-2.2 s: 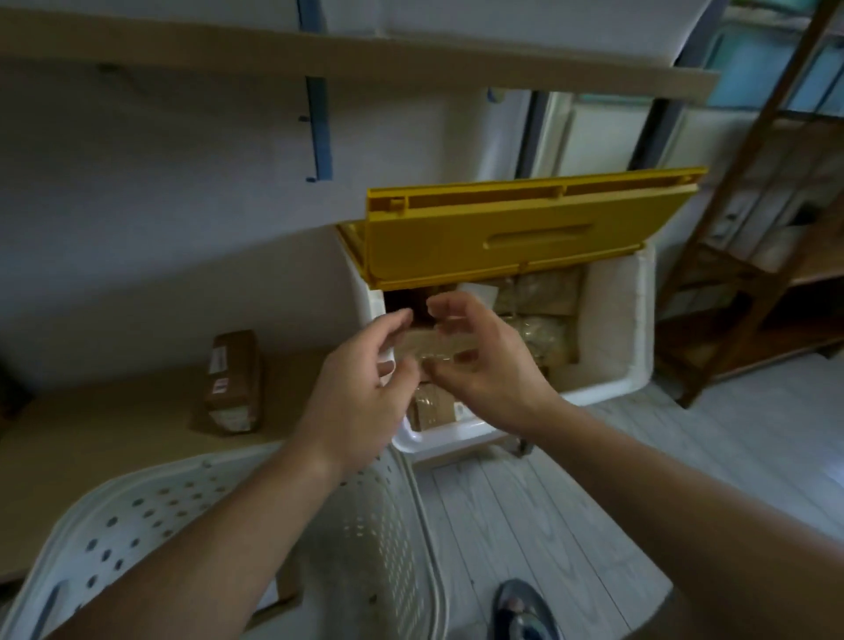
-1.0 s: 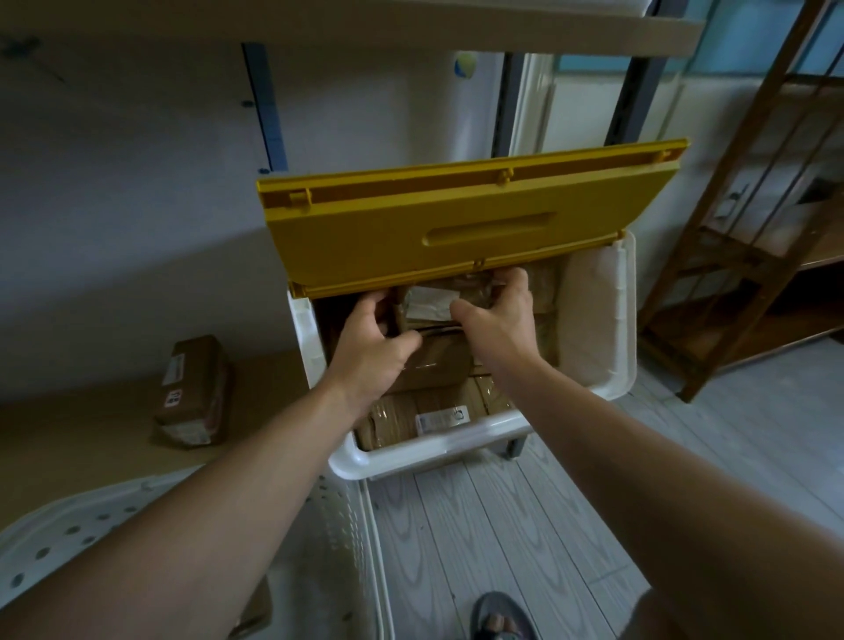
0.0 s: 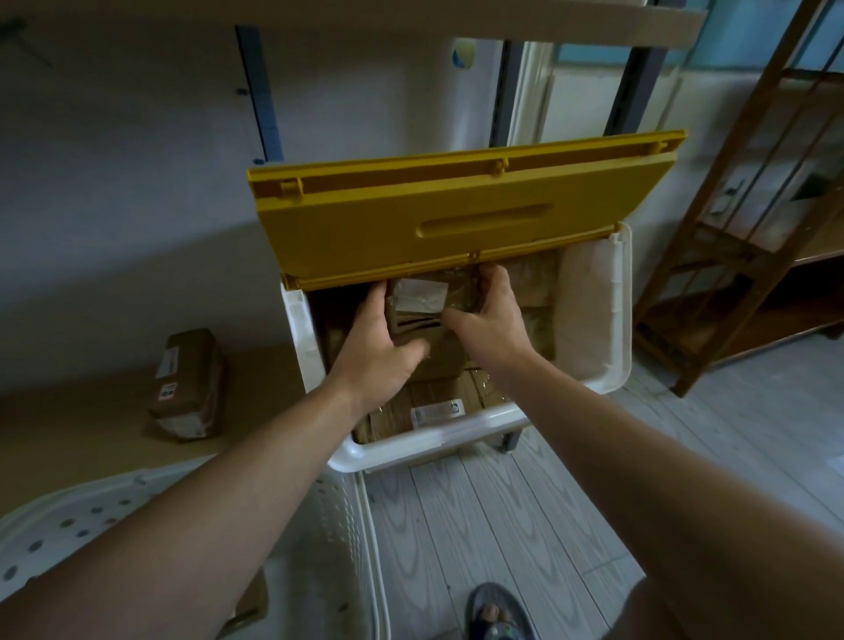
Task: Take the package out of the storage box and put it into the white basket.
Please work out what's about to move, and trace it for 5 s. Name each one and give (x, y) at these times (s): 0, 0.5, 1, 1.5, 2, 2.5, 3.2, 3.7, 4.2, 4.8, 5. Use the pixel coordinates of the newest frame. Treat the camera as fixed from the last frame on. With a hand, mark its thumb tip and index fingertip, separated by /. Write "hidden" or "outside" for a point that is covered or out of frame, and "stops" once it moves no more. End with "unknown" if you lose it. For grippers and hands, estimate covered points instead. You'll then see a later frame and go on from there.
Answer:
small square taped cardboard package: (527, 280) (527, 280) (516, 275) (526, 288) (553, 321) (419, 384) (34, 385) (60, 385) (36, 375) (65, 364) (77, 358)
left hand: (433, 337)/(406, 269) (418, 342)/(384, 279) (427, 323)/(396, 280) (422, 309)/(387, 296) (423, 334)/(397, 282) (373, 334)/(395, 321) outside/(1, 372) outside outside outside/(19, 365) outside/(30, 359)
right hand: (442, 313)/(469, 271) (493, 320)/(527, 278) (478, 267)/(560, 245) (497, 296)/(552, 263) (538, 319)/(598, 269) (390, 451)/(487, 315) (94, 344)/(118, 329) (122, 343)/(136, 346) (157, 323)/(127, 340) (142, 337)/(102, 345) (148, 331)/(107, 339)

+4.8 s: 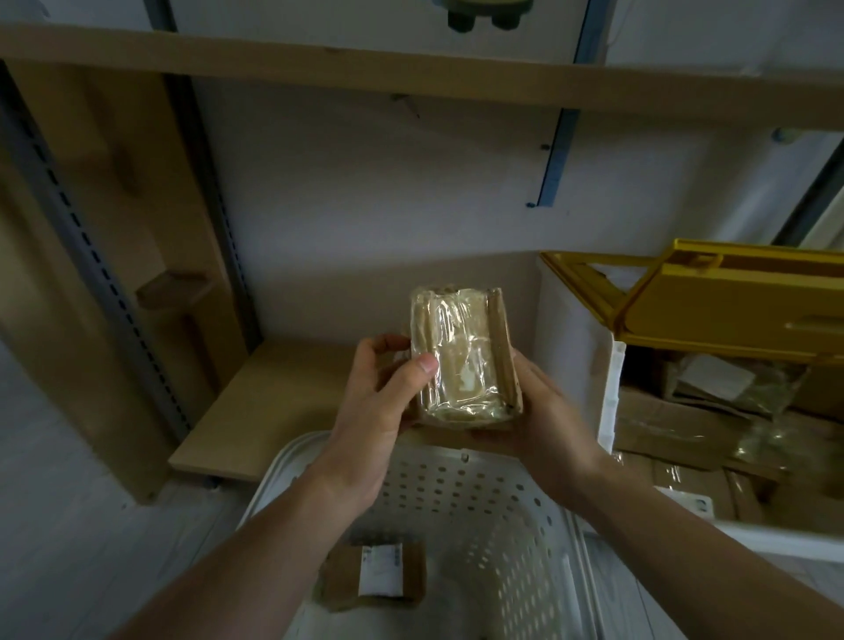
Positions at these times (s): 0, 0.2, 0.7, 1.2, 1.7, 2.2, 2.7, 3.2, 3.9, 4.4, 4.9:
small square taped cardboard package: (463, 356) (468, 354) (444, 358) (434, 357) (458, 353) (457, 361) (434, 358) (407, 381) (373, 522) (369, 598) outside
left hand: (435, 369)/(421, 345) (443, 366)/(426, 342) (388, 337)/(405, 321) (399, 353)/(374, 319) (423, 359)/(391, 311) (414, 407)/(383, 315) (391, 404)/(369, 314) (368, 371)/(360, 347) (335, 498)/(349, 497) (345, 571)/(341, 571) (324, 629)/(320, 637)
right hand: (499, 348)/(464, 345) (502, 345)/(464, 341) (493, 355)/(496, 350) (476, 352)/(492, 326) (494, 347)/(526, 314) (498, 353)/(531, 319) (478, 347)/(506, 317) (459, 375)/(467, 351) (405, 510)/(421, 489) (383, 586)/(400, 556) outside/(359, 633)

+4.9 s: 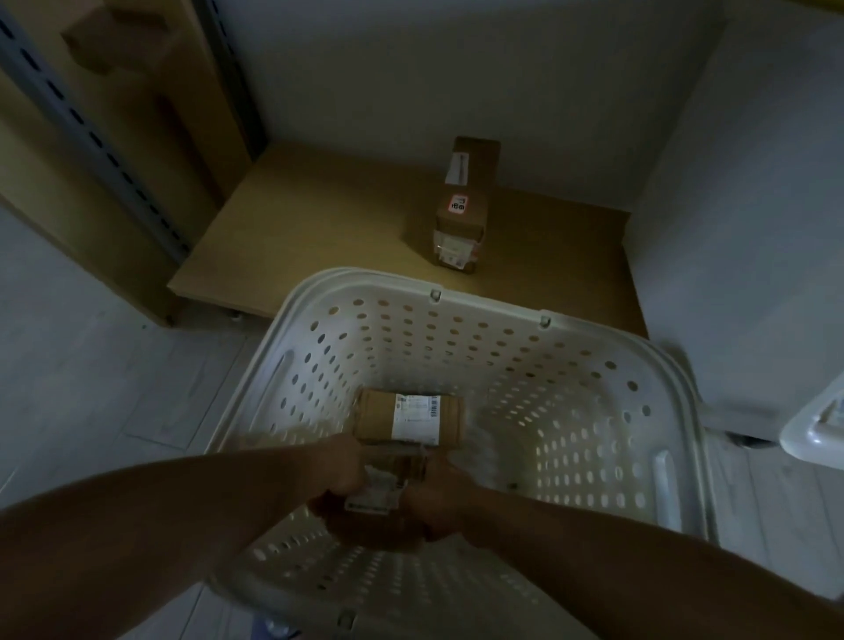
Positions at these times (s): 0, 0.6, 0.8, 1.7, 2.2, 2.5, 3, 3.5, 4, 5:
small square taped cardboard package: (380, 494) (362, 472) (363, 465) (373, 480) stops
left hand: (357, 474)/(352, 478) (362, 447)/(356, 436) (362, 450)/(360, 447) (387, 425)/(384, 397) (379, 363)/(384, 316) (445, 360)/(463, 275) (682, 358)/(757, 186) outside outside outside
right hand: (386, 492)/(394, 485) (373, 467)/(385, 454) (362, 472)/(378, 460) (445, 465)/(448, 451) (455, 444)/(452, 393) (518, 431)/(513, 321) (807, 445)/outside outside outside outside

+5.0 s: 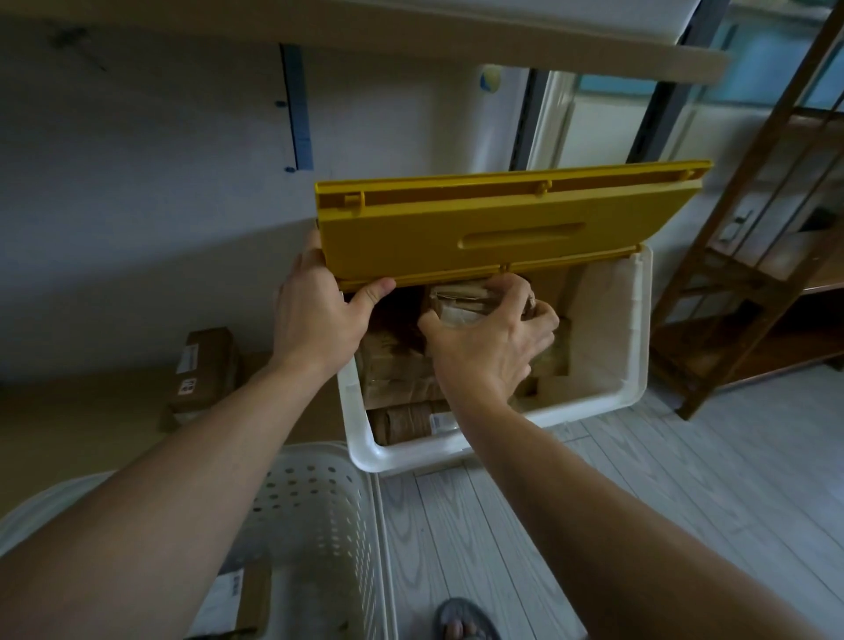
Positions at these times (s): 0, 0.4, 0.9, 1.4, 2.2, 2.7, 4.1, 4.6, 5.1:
larger rectangular taped cardboard package: (475, 311) (470, 311) (476, 311) (504, 327) (453, 403) (266, 399) (92, 332) (136, 341) (119, 341)
left hand: (395, 271)/(352, 248) (394, 276)/(351, 244) (397, 270)/(351, 245) (392, 274)/(355, 253) (321, 363)/(318, 343) (144, 361)/(235, 361) outside (4, 344)/(8, 289) (13, 336)/outside
right hand: (431, 314)/(492, 282) (407, 315)/(496, 280) (427, 319)/(498, 287) (468, 350)/(551, 304) (433, 471)/(540, 339) (167, 583)/(299, 398) (143, 278)/(185, 275) (195, 302)/(156, 325) (181, 301)/(147, 312)

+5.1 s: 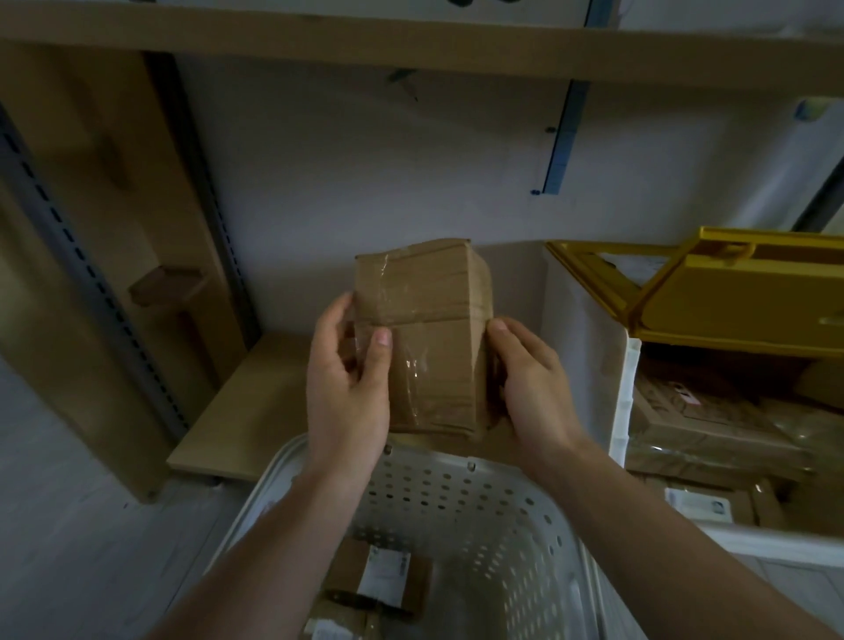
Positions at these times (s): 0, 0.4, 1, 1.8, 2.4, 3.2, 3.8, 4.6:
larger rectangular taped cardboard package: (422, 339) (434, 352) (440, 353) (442, 350) (426, 317) (448, 327) (465, 328) (437, 349)
left hand: (387, 326)/(370, 292) (425, 339)/(390, 314) (417, 335)/(403, 315) (415, 334)/(384, 331) (379, 319)/(331, 291) (407, 332)/(367, 293) (411, 320)/(397, 335) (392, 325)/(387, 318)
right hand: (491, 320)/(463, 323) (480, 311)/(471, 324) (476, 299)/(446, 321) (484, 322)/(504, 305) (475, 335)/(508, 304) (492, 323)/(517, 273) (527, 287)/(558, 293) (475, 351)/(500, 263)

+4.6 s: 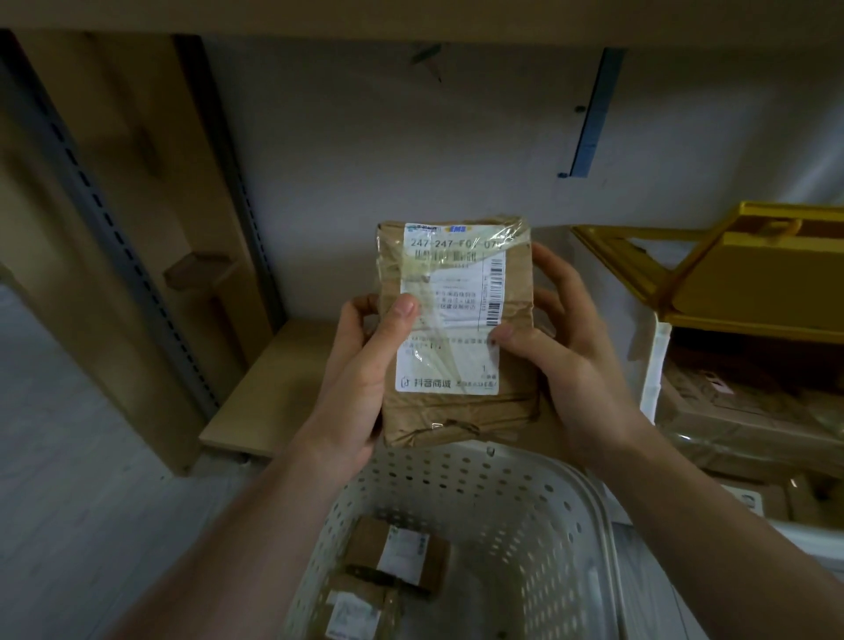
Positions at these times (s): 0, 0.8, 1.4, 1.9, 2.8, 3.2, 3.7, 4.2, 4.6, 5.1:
larger rectangular taped cardboard package: (458, 330) (438, 363) (437, 436) (455, 528) (483, 578) (483, 594) (470, 590) (476, 597) stops
left hand: (413, 304)/(408, 300) (392, 322)/(386, 316) (404, 379)/(391, 366) (431, 468)/(425, 453) (448, 450)/(458, 414) (442, 448)/(445, 432) (431, 446)/(433, 423) (425, 444)/(423, 405) (454, 434)/(458, 387) (551, 414)/(565, 375)
right hand: (496, 332)/(524, 244) (475, 370)/(502, 288) (461, 427)/(491, 362) (436, 517)/(499, 434) (437, 578)/(501, 505) (444, 582)/(510, 524) (431, 581)/(495, 527) (456, 574)/(490, 504) (468, 502)/(456, 444) (599, 448)/(600, 387)

